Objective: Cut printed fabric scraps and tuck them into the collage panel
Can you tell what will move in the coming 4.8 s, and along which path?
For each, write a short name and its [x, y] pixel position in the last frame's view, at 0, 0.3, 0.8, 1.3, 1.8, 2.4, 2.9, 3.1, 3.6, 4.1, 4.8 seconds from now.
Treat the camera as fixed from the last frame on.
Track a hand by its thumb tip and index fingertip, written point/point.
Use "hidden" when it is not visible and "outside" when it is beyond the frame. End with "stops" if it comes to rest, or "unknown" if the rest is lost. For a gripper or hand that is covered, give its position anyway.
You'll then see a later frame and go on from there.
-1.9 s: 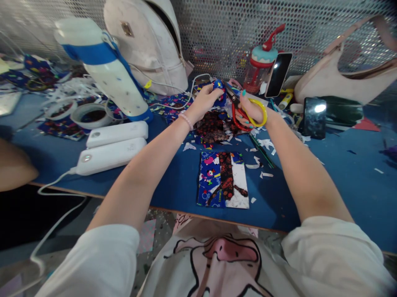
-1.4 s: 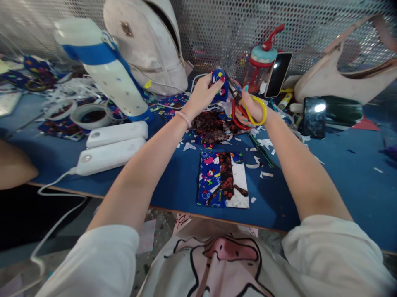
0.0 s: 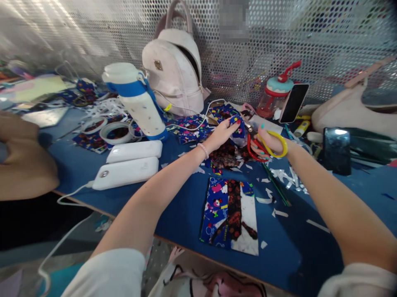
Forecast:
scissors with yellow and red handles: [261, 141] [264, 147] [264, 149] [263, 148] [262, 148] [264, 149] [263, 148] [263, 148] [263, 150] [263, 149] [249, 156]
small blue printed fabric piece: [236, 123] [238, 131] [238, 132] [238, 131] [238, 132] [239, 133] [239, 133] [238, 133] [239, 133] [239, 133] [236, 131]
blue printed fabric scrap with white backing: [239, 134] [241, 142] [240, 142] [240, 142] [240, 142] [241, 144] [240, 144] [240, 144] [241, 144] [242, 144] [247, 138]
left hand: [244, 119]/[242, 127] [247, 131]/[246, 133] [245, 134]/[246, 136] [246, 134]/[247, 136] [246, 134]/[247, 135] [245, 136]/[247, 136] [244, 137]/[246, 136] [244, 136]/[246, 136] [246, 136]/[247, 136] [246, 137]/[248, 137] [246, 135]/[243, 139]
right hand: [258, 124]/[257, 147] [258, 133]/[261, 156] [257, 138]/[262, 159] [255, 139]/[261, 159] [257, 136]/[262, 158] [258, 136]/[262, 163] [258, 134]/[262, 160] [257, 135]/[262, 159] [256, 135]/[260, 159] [253, 135]/[262, 158] [301, 153]/[304, 153]

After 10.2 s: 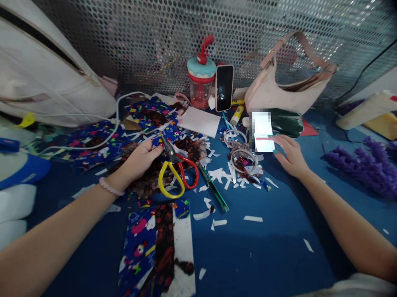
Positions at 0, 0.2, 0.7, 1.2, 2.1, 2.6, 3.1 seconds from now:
right hand: [274, 150]/[268, 137] [272, 143]/[267, 130] [270, 132]/[270, 118] unknown

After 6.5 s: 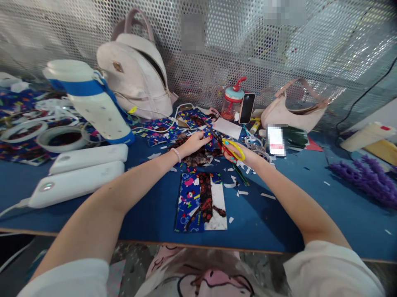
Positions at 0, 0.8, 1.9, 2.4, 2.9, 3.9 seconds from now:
small blue printed fabric piece: [207, 134] [209, 135] [210, 135] [207, 133] [210, 135] [216, 139]
left hand: [212, 137]/[212, 136] [218, 143]/[210, 146] [217, 143]/[209, 147] [213, 133]/[209, 138] unknown
right hand: [223, 144]/[225, 152] [224, 144]/[230, 153] [220, 144]/[226, 153] [222, 136]/[228, 148] [224, 146]/[230, 150] [224, 142]/[225, 141]

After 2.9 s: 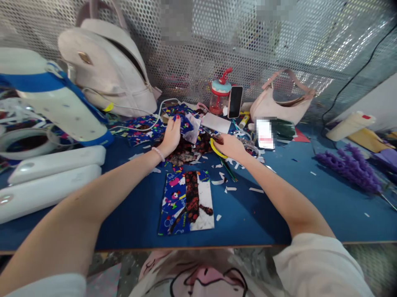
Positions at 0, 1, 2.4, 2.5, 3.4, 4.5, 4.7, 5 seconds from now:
small blue printed fabric piece: [196, 131] [202, 135] [208, 133] [207, 133] [207, 182] [206, 231] [208, 227] [208, 205]
right hand: [211, 142]/[218, 145] [210, 137]/[212, 137] [210, 134]/[213, 134] [211, 131]/[214, 132] [216, 183]/[216, 184] [217, 225]/[213, 238] [218, 224]/[214, 239] [217, 203]/[211, 213]

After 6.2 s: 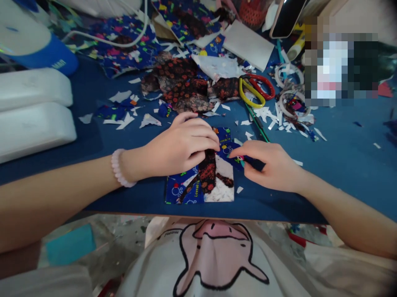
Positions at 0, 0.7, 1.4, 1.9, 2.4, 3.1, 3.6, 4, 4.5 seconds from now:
small blue printed fabric piece: [230, 151] [229, 152] [229, 150] [228, 150] [237, 140] [245, 136] [246, 134] [246, 131] [243, 133]
left hand: [207, 147]/[217, 155] [207, 146]/[217, 154] [208, 148]/[216, 153] [204, 150]/[210, 152] [204, 149]/[212, 153] [200, 157]/[215, 159] [201, 157]/[214, 163] [200, 159]/[211, 166] [204, 161]/[209, 164]
right hand: [245, 161]/[227, 160] [246, 163]/[228, 163] [240, 159]/[228, 160] [239, 155]/[231, 159] [252, 145]/[242, 149] [259, 137]/[245, 135] [261, 134]/[244, 131] [260, 132]/[242, 127] [255, 136]/[239, 129]

